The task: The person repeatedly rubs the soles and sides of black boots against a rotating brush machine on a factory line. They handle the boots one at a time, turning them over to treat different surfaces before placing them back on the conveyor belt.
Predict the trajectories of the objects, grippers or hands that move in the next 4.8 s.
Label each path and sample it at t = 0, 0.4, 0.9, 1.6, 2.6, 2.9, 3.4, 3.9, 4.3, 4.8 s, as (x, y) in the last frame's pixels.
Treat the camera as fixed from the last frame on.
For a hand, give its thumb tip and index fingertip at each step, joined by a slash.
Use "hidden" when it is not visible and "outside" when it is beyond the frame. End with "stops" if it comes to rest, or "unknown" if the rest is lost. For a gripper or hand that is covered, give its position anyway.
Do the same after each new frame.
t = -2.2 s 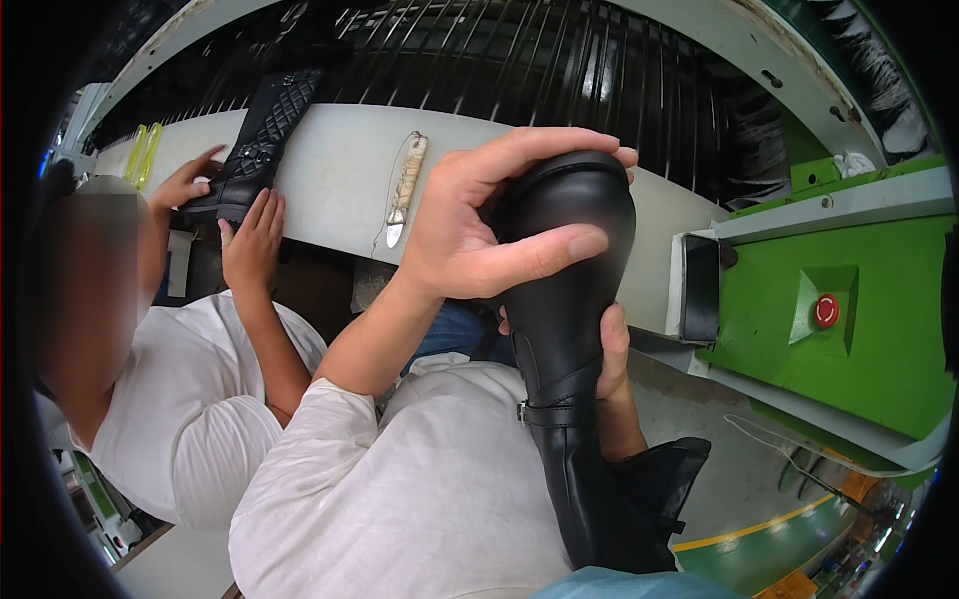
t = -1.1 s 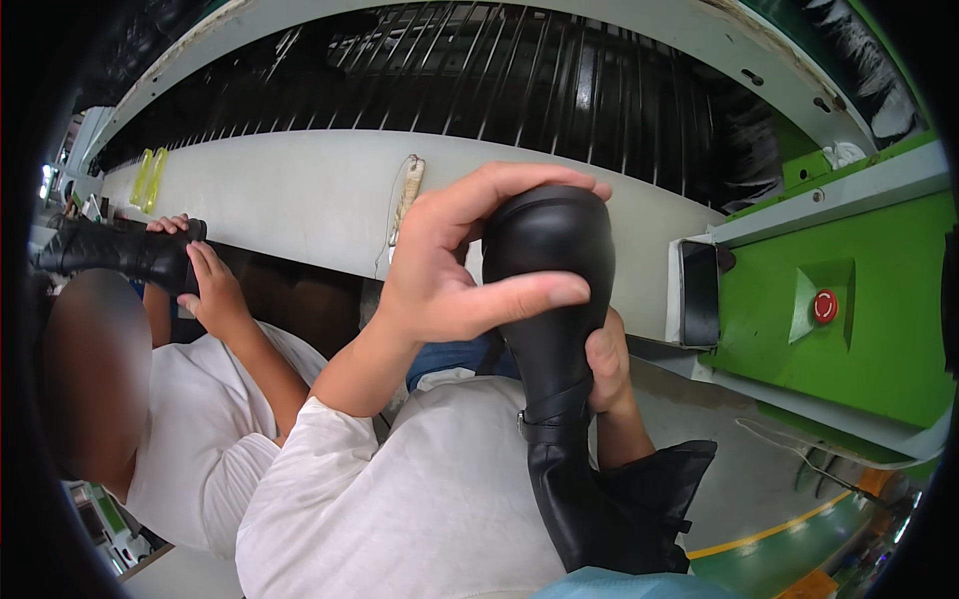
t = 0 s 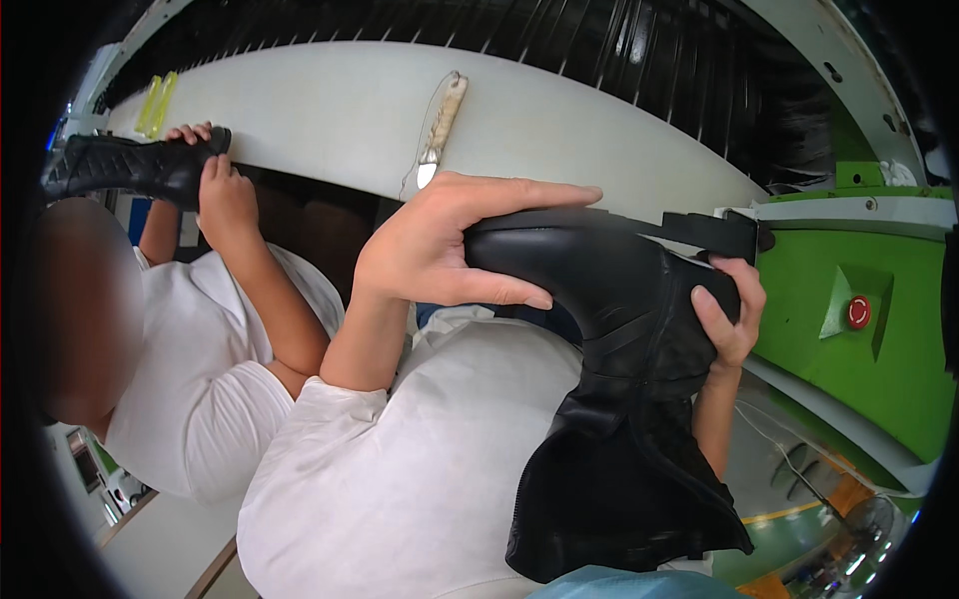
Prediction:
black buckled boot with sole: (637, 374) (669, 364) (707, 165) (648, 163) (628, 155) stops
left hand: (534, 303)/(581, 200) (548, 290)/(572, 200) (524, 276)/(560, 188) (557, 249)/(550, 198) (525, 135)/(544, 116) (432, 74)/(481, 86) (455, 161)/(471, 145) (644, 355)/(657, 390) (595, 380)/(609, 369) (500, 397)/(519, 383)
right hand: (678, 296)/(690, 287) (691, 282)/(682, 247) (729, 221)/(696, 240) (250, 386)/(296, 398) (518, 406)/(463, 316) (750, 317)/(693, 278) (815, 356)/(815, 289) (344, 465)/(340, 417) (442, 327)/(426, 292) (339, 351)/(305, 297)

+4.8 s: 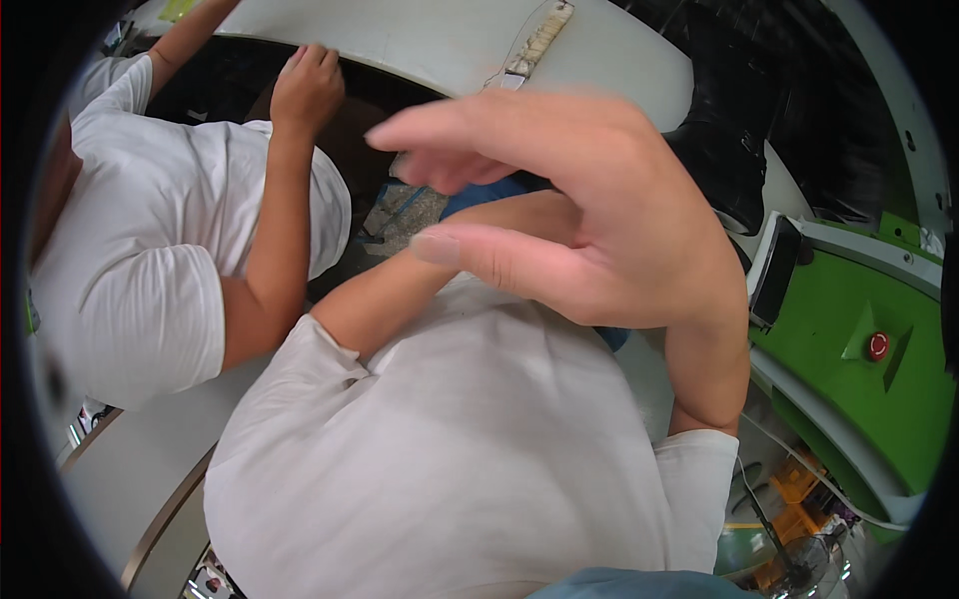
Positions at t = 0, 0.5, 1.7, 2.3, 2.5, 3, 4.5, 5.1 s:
black buckled boot with sole: (727, 127) (727, 127) (731, 143) (721, 138) (724, 129) (725, 165) (755, 114) (768, 159)
left hand: (558, 339)/(574, 329) (560, 378)/(573, 365) (611, 180)/(634, 135) (617, 197)/(632, 154) (613, 194)/(627, 157) (603, 183)/(619, 150) (805, 185)/(857, 133) (775, 223)/(827, 139)
right hand: (437, 232)/(413, 149) (559, 273)/(548, 193) (644, 198)/(672, 178) (652, 207)/(683, 185) (649, 208)/(682, 160) (752, 174)/(747, 196) (805, 197)/(811, 164) (870, 274)/(828, 167)

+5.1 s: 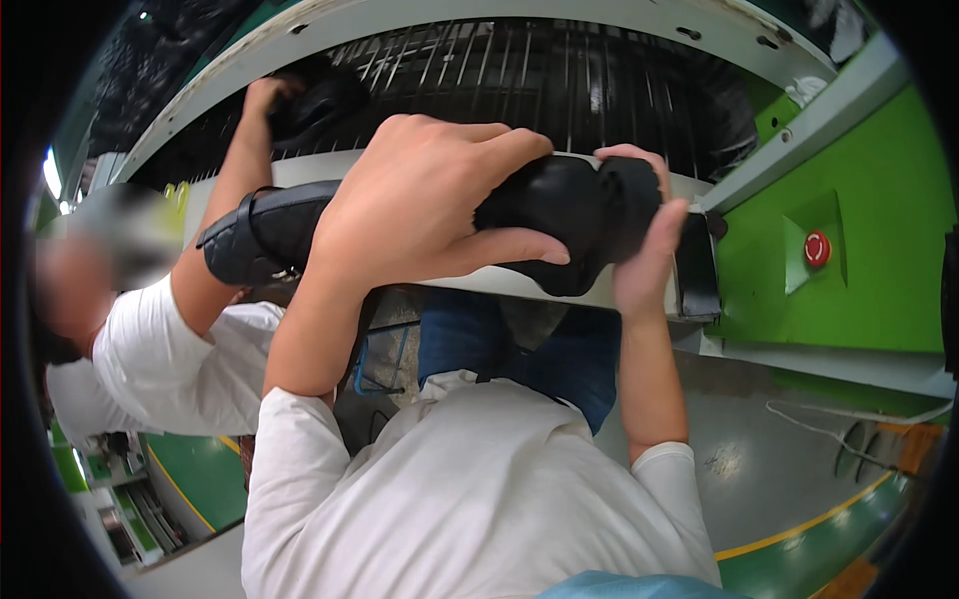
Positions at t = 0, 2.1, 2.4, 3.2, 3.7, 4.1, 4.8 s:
black buckled boot with sole: (517, 210) (447, 182) (491, 170) (503, 197) (503, 197) (503, 197) (520, 212)
left hand: (538, 256)/(535, 151) (513, 212)/(532, 119) (525, 208)/(547, 112) (557, 333)/(612, 300) (552, 281)/(582, 257) (499, 299)/(497, 234) (523, 288)/(512, 246)
right hand: (692, 199)/(604, 150) (572, 316)/(569, 265) (523, 419)/(529, 384) (447, 388)/(442, 372) (489, 430)/(480, 422) (539, 309)/(532, 278) (567, 274)/(580, 258)

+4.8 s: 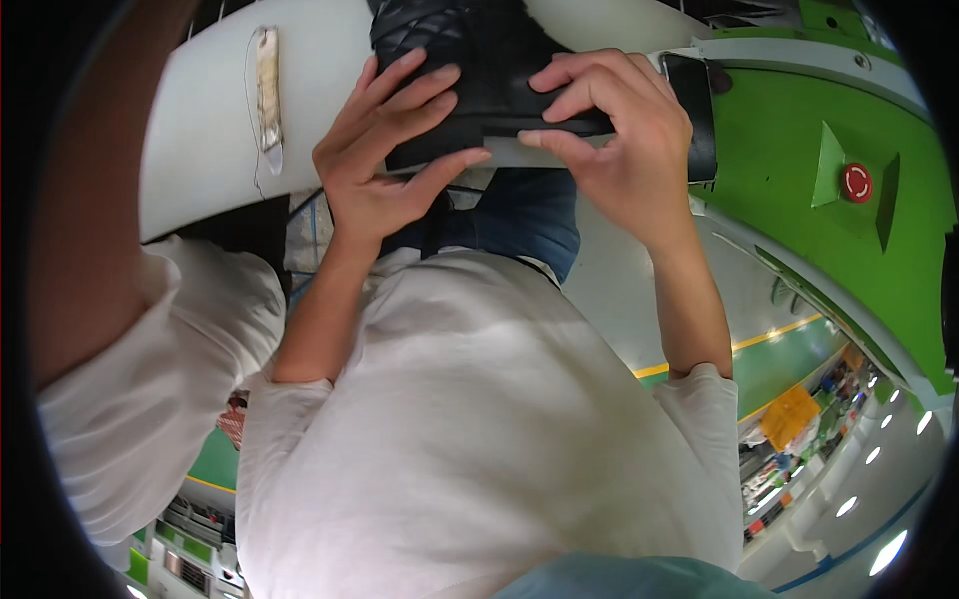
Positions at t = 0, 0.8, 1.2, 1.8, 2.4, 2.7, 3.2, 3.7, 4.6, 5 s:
black buckled boot with sole: (479, 52) outside (608, 33) (518, 87) (502, 75) (506, 56) (558, 52) hidden hidden hidden
left hand: (473, 152)/(452, 97) (572, 156)/(591, 56) (565, 139)/outside (419, 205)/(367, 145) (463, 192)/(435, 139) (462, 183)/(428, 137) (452, 232)/(405, 192) (364, 85)/(347, 67) outside outside
right hand: (540, 131)/(568, 113) (601, 140)/(630, 108) (646, 182)/(720, 59) (504, 208)/(508, 184) (493, 184)/(521, 132) (537, 133)/(602, 45) (568, 129)/(585, 63) unknown

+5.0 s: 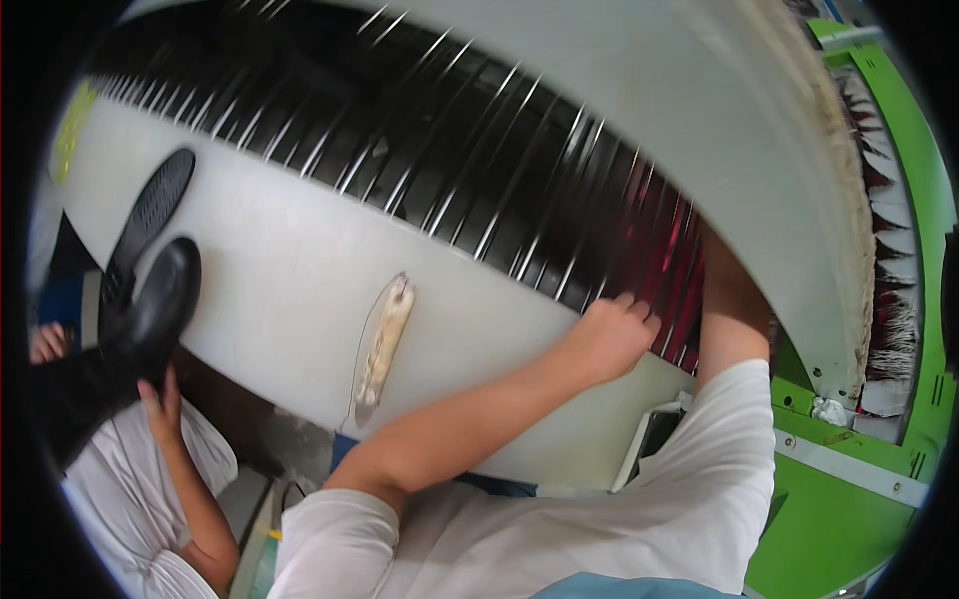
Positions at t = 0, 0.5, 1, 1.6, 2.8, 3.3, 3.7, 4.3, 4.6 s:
black buckled boot upper: hidden hidden (566, 309) (571, 321) (596, 465) (603, 494) (583, 457) (582, 540) (593, 513)
black rubber sole: hidden hidden (824, 32) (808, 47) (478, 414) stops
left hand: (642, 335)/(636, 329) (694, 368)/(692, 365) unknown
right hand: (656, 135)/(685, 115) (639, 179)/(676, 167) (548, 394)/(597, 356) (529, 429)/(584, 386) (581, 543)/(600, 547) (627, 384)/(634, 363) (577, 392)/(631, 337) (665, 454)/(606, 448) (668, 416)/(606, 414)

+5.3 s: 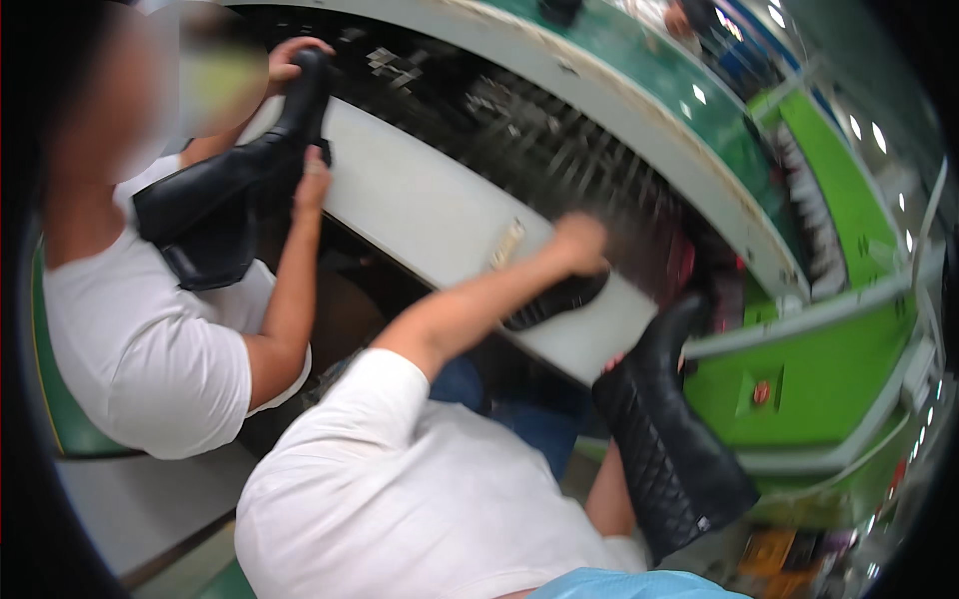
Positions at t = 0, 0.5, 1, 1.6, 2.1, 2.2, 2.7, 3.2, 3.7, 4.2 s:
black buckled boot upper: (659, 427) (625, 434) (612, 419) (597, 407) (605, 386) (605, 387) (607, 390) (606, 391) (609, 397) (622, 405)
black rubber sole: (557, 297) (560, 285) (653, 289) (669, 273) (658, 268) (657, 269) (659, 273) (656, 276) (654, 286) (672, 295)
left hand: (605, 267)/(594, 243) (590, 241)/(586, 235) (626, 212)/(639, 223) (652, 259)/(663, 252) (653, 312)/(665, 261) (653, 312)/(664, 262) (653, 314)/(664, 267) (648, 317)/(662, 270) (650, 328)/(662, 273) (665, 338)/(683, 291)
right hand: (678, 361)/(628, 356) (658, 369)/(605, 353) (651, 367)/(603, 340) (643, 374)/(585, 344) (631, 371)/(571, 344) (630, 372)/(571, 345) (629, 375)/(572, 346) (628, 375)/(572, 347) (631, 379)/(575, 352) (655, 383)/(599, 350)

